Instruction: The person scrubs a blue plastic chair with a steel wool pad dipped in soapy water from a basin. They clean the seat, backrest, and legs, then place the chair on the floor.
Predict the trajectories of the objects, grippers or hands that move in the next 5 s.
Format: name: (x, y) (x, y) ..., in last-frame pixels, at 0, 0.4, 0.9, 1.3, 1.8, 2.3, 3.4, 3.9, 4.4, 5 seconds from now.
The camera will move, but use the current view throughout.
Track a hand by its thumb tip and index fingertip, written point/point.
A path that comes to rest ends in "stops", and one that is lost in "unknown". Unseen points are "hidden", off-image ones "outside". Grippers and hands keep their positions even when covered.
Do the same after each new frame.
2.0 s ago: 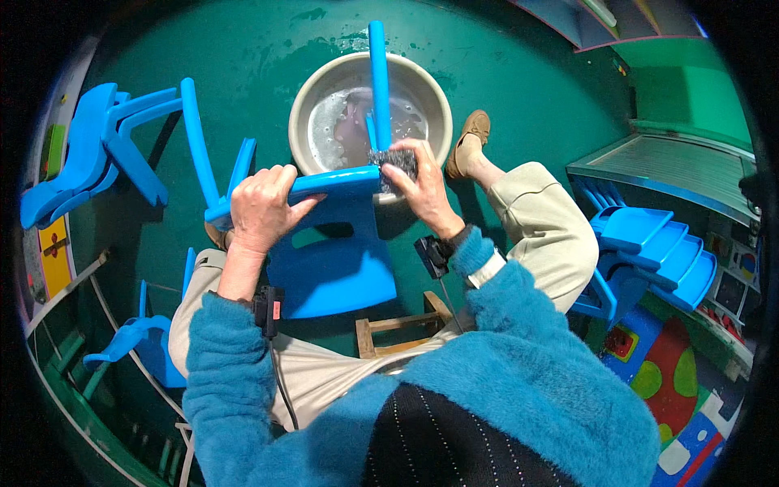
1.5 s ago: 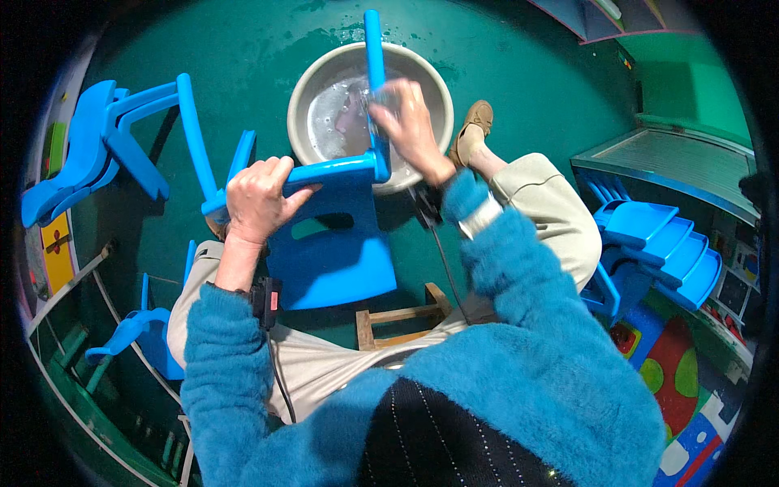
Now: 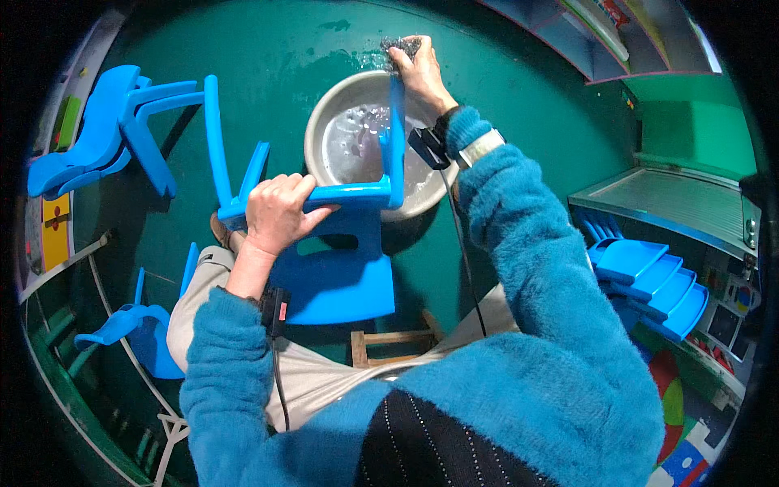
blue plastic chair: (324, 218) (330, 219) (332, 218) (331, 219) (329, 220) (327, 222) (333, 204) (333, 199) stops
steel wool pad: (399, 51) (402, 175) (399, 192) (400, 167) (399, 134) (403, 138) (400, 167) (399, 140) (395, 137) (413, 137)
left hand: (329, 208)/(306, 193) (328, 205)/(301, 193) (327, 204)/(300, 192) (330, 204)/(303, 189) (330, 204)/(303, 190) (332, 205)/(304, 191) (330, 179)/(298, 165) (330, 169)/(300, 153) stops
right hand: (387, 56)/(405, 45) (399, 178)/(410, 159) (394, 178)/(406, 159) (390, 169)/(405, 146) (391, 157)/(411, 129) (391, 141)/(409, 113) (398, 172)/(411, 145) (397, 159)/(410, 133) (391, 150)/(400, 122) (407, 128)/(426, 115)

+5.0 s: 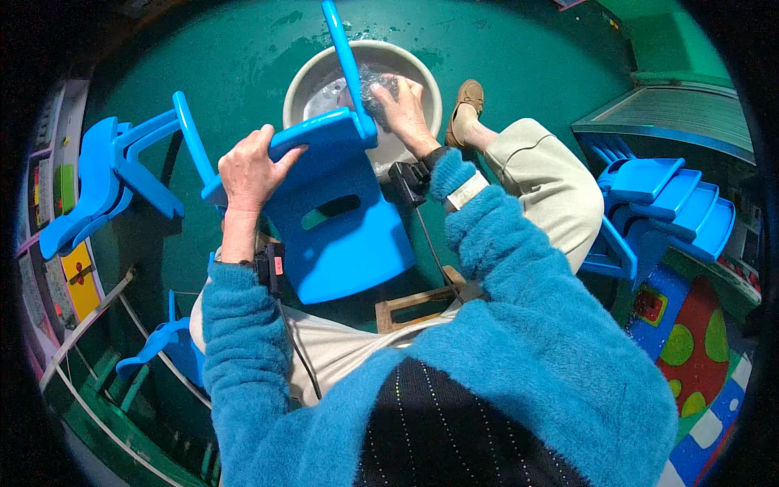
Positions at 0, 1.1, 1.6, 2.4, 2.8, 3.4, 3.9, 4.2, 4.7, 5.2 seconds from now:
blue plastic chair: (314, 170) (314, 170) (314, 167) (316, 172) (314, 171) (314, 187) (321, 224) (328, 234) stops
steel wool pad: (381, 96) (378, 107) (366, 103) (354, 72) (375, 105) (384, 76) (395, 139) hidden hidden hidden
left hand: (302, 149)/(270, 142) (303, 148)/(268, 144) (302, 144)/(269, 137) (303, 149)/(272, 138) (302, 151)/(270, 140) (307, 171)/(278, 163) (310, 235)/(286, 216) (312, 251)/(297, 224) (207, 281)/(235, 258) (243, 377)/(224, 372)
right hand: (372, 88)/(389, 72) (361, 129)/(380, 86) (357, 120)/(374, 79) (352, 93)/(372, 56) (363, 124)/(381, 86) (376, 91)/(391, 66) (389, 141)/(402, 115) (399, 116)/(404, 110) (431, 89)/(414, 105) (409, 141)/(390, 120)

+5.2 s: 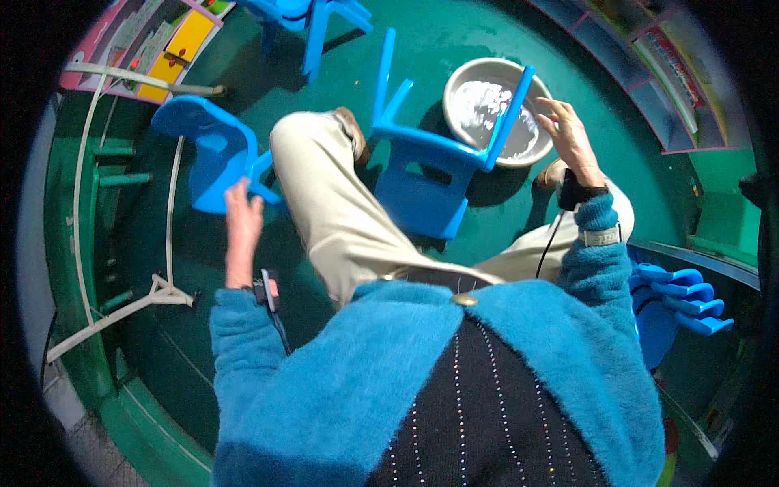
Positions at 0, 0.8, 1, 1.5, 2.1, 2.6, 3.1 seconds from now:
left hand: (256, 200)/(248, 180) (353, 341)/(354, 331) (351, 342)/(354, 331) (354, 321)/(347, 310) (349, 317)/(347, 313) (345, 316)/(335, 310) (346, 307)/(330, 300)
right hand: (538, 119)/(535, 101) (378, 251)/(370, 246) (372, 275)/(361, 272) (372, 302)/(370, 292) (361, 320)/(361, 310) (353, 321)/(351, 313) (380, 272)/(380, 261)

